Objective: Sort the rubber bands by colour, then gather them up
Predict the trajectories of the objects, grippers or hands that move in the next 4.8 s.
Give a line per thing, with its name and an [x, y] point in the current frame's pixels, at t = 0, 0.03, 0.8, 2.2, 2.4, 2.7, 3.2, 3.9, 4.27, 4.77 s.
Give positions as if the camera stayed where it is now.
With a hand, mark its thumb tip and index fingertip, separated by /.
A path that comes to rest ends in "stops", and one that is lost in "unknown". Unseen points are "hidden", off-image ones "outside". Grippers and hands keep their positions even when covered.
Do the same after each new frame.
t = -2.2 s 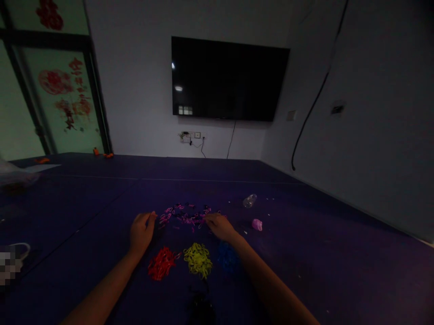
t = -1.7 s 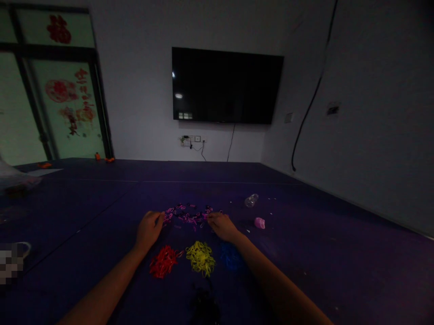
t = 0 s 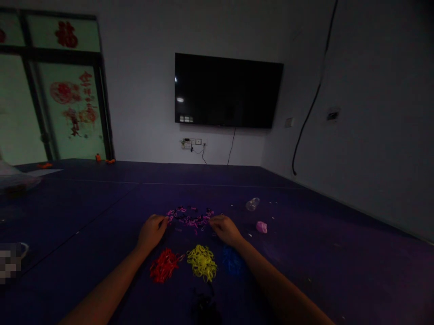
small bunch of black rubber bands: hidden hidden hidden [200, 225] [200, 225] [201, 226] [199, 227] [206, 300] [208, 299] hidden
right hand: [211, 224]/[208, 231] [211, 224]/[208, 231] [211, 225]/[206, 225] [203, 231]/[199, 235] [203, 231]/[199, 236] [204, 232]/[200, 237] [199, 229]/[198, 232] [210, 306]/[204, 308] [213, 307]/[207, 314] [218, 299]/[210, 299]

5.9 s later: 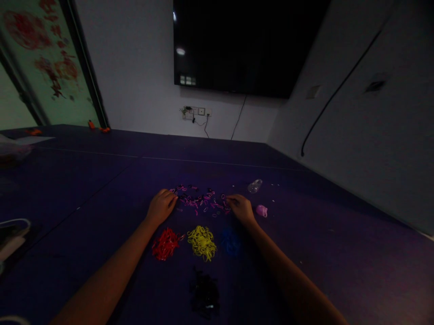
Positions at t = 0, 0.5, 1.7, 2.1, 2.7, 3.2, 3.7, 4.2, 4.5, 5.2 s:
left hand: [177, 197]/[177, 201] [178, 199]/[181, 200] [172, 200]/[179, 199] [174, 200]/[181, 201] [174, 199]/[178, 196] [173, 199]/[179, 195] [173, 200]/[181, 197] [173, 199]/[179, 189] [173, 200]/[180, 197] [176, 203]/[183, 203]

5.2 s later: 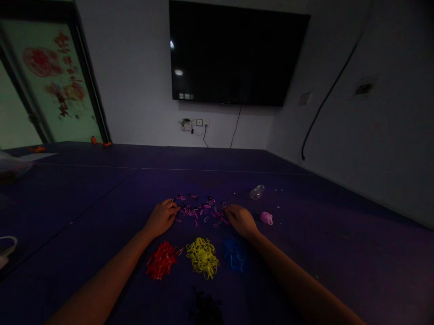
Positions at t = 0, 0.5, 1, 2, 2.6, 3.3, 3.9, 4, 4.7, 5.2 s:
left hand: [175, 213]/[183, 213] [175, 213]/[179, 216] [177, 214]/[184, 215] [174, 212]/[183, 211] [173, 211]/[182, 208] [172, 210]/[177, 204] [171, 209]/[176, 202] [171, 208]/[176, 202] [172, 208]/[175, 198] [176, 210]/[181, 208]

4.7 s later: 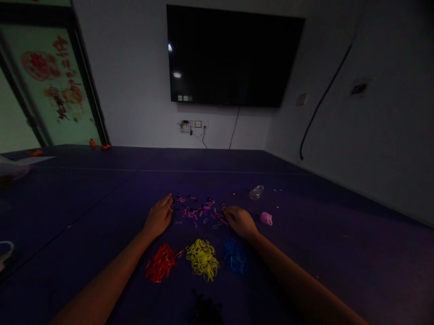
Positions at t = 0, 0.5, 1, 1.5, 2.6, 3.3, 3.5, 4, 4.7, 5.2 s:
small bunch of black rubber bands: hidden [177, 211] [177, 211] hidden [177, 211] [190, 233] [210, 306] [210, 318] [209, 323] hidden
left hand: [171, 210]/[175, 200] [176, 212]/[181, 210] [175, 214]/[181, 214] [179, 214]/[186, 207] [176, 212]/[182, 214] [186, 238]/[190, 237] [204, 312]/[212, 321] outside outside outside
right hand: [225, 214]/[223, 217] [224, 213]/[223, 218] [225, 213]/[223, 217] [225, 214]/[223, 218] [226, 213]/[222, 215] [215, 285]/[211, 288] [215, 324]/outside outside [217, 324]/outside [238, 265]/[233, 270]

